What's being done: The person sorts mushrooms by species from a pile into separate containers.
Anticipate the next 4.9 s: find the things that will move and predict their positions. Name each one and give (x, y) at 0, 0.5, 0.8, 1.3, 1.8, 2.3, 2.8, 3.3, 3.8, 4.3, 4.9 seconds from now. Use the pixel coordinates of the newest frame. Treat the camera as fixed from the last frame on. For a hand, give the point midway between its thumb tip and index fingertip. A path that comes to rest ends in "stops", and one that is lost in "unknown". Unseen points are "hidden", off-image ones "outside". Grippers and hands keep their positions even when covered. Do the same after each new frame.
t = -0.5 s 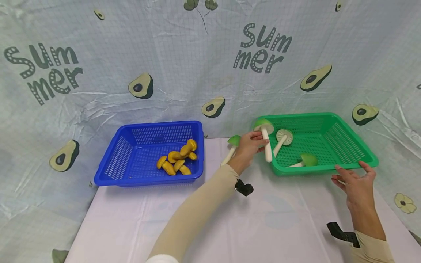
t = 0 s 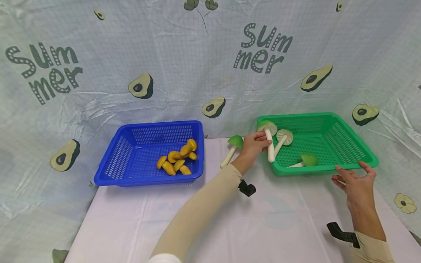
green-capped mushroom with white stem: (269, 138) (280, 148) (290, 153) stops
green-capped mushroom with white stem: (233, 149) (233, 149) (233, 149) (233, 149) (233, 149) (233, 149) (236, 150) (237, 152) (235, 150) (238, 147) (241, 144)
left hand: (267, 137) (269, 138) (260, 138) (247, 140) (233, 143) (225, 149) (225, 157) (228, 161) (230, 159) (234, 155) (240, 154)

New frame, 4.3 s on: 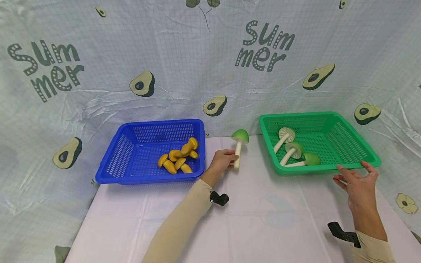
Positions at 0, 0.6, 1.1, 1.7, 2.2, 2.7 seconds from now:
green-capped mushroom with white stem: (239, 145) (242, 142) (246, 138) (255, 134) (260, 132) hidden
left hand: (235, 154) (241, 152) (245, 148) (254, 144) (260, 141) unknown

